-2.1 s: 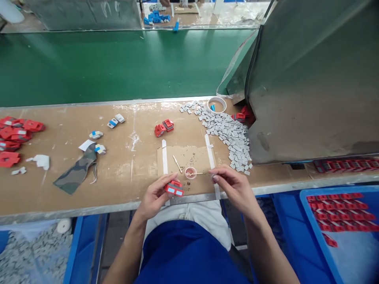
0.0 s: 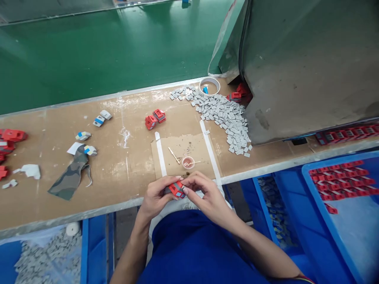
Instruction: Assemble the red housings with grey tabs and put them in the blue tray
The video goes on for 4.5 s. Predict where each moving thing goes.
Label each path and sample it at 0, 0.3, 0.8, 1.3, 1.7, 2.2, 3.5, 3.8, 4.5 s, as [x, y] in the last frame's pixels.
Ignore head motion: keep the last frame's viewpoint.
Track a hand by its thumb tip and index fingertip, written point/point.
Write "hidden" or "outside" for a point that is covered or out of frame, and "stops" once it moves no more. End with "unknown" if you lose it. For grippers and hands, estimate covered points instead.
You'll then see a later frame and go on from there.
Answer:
red plastic housing: [177, 189] [176, 192] [177, 198] [180, 187] [178, 186] [179, 185] [326, 152] hidden hidden
red plastic housing: [151, 122] [151, 122] [151, 122] [151, 122] [151, 122] [151, 122] hidden hidden [167, 182]
small grey tab: [182, 189] [179, 194] [180, 201] [184, 185] [180, 186] [181, 186] hidden hidden hidden
left hand: [180, 195]/[180, 179] [180, 195]/[183, 183] [180, 199]/[184, 189] [179, 203]/[177, 188] stops
right hand: [184, 187]/[180, 187] [182, 190]/[182, 195] [182, 195]/[184, 197] [184, 193]/[182, 177] [181, 192]/[175, 180] [180, 190]/[176, 180] [333, 154]/[327, 155] [322, 135]/[314, 140] [199, 167]/[195, 157]

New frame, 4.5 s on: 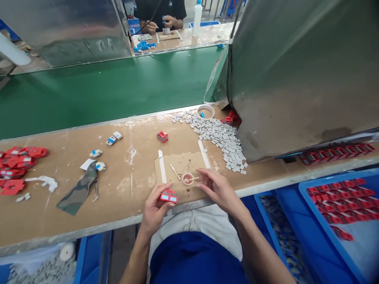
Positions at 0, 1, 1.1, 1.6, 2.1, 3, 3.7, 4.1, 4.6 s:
red plastic housing: [169, 197] [178, 198] [178, 198] [178, 199] [179, 198] [175, 198] [175, 196] [175, 197] [178, 204]
thin glue applicator stick: [192, 179] [194, 182] [190, 189] [183, 194] [184, 194] [193, 181] stops
small grey tab: hidden hidden hidden hidden hidden hidden [212, 147] [209, 173] [194, 202]
left hand: [175, 201]/[173, 184] [181, 201]/[180, 194] [181, 201]/[180, 194] [181, 201]/[181, 194] [180, 201]/[180, 194] [179, 200]/[178, 192] [178, 199]/[177, 193] [179, 200]/[178, 193] [179, 207]/[181, 191]
right hand: [198, 183]/[195, 173] [200, 180]/[201, 186] [196, 186]/[197, 192] [187, 192]/[188, 197] [187, 193]/[188, 198] [222, 145]/[218, 145] [215, 147]/[210, 148] [209, 175]/[207, 177] [197, 200]/[193, 201]

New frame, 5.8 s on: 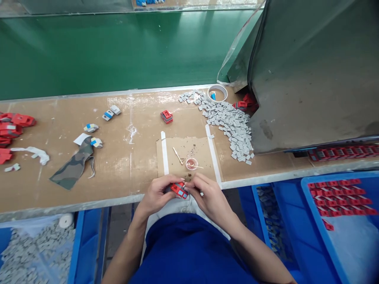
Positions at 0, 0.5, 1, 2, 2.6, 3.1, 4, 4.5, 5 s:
red plastic housing: [179, 190] [180, 190] [180, 192] [181, 191] [184, 187] [184, 191] [178, 188] [330, 193] hidden
small grey tab: [184, 185] [184, 190] [184, 194] [183, 195] [184, 187] [185, 192] [179, 188] hidden hidden
left hand: [182, 193]/[184, 182] [181, 190]/[185, 184] [182, 194]/[186, 185] [179, 196]/[180, 190] [178, 190]/[179, 189] [178, 195]/[180, 192] [181, 196]/[186, 184] unknown
right hand: [187, 185]/[190, 195] [188, 191]/[185, 196] [185, 191]/[185, 194] [182, 198]/[181, 181] [182, 192]/[180, 178] [182, 195]/[182, 188] [185, 190]/[186, 195] [336, 197]/[327, 202] [313, 151]/[312, 155]

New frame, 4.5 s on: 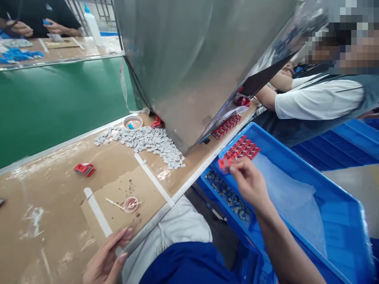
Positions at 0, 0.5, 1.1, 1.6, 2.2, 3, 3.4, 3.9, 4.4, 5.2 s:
red plastic housing: [85, 170] [85, 170] [81, 176] [51, 265] [114, 240] [121, 241] stops
thin glue applicator stick: [135, 204] [135, 204] [135, 204] [131, 211] [131, 204] [119, 235] [117, 239] [118, 237] [119, 237] [134, 209]
right hand: [228, 166]/[227, 172] [213, 137]/[214, 140] [189, 180]/[190, 181] [133, 207]/[128, 208] [132, 200]/[137, 201] [128, 230]/[131, 234] [124, 234]/[127, 238] [125, 235]/[125, 242] [126, 232]/[126, 239] [153, 164]/[149, 164]

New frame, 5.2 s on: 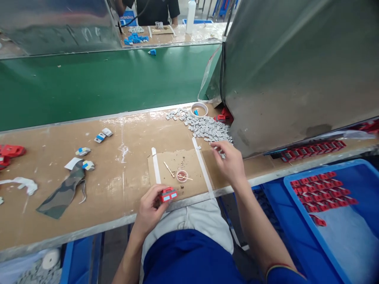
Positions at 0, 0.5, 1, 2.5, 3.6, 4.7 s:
red plastic housing: [169, 195] [167, 196] [167, 196] [169, 207] [173, 213] [180, 199]
small grey tab: hidden hidden [215, 159] [172, 201] [176, 210] [180, 199]
left hand: [169, 198]/[170, 191] [170, 198]/[169, 193] [168, 198]/[169, 193] [170, 209]/[173, 197] [170, 210]/[179, 206] [175, 204]/[176, 203]
right hand: [211, 150]/[207, 148] [211, 148]/[207, 149] [219, 161]/[218, 169] [174, 199]/[176, 206] [171, 212]/[180, 212] [178, 205]/[175, 194]

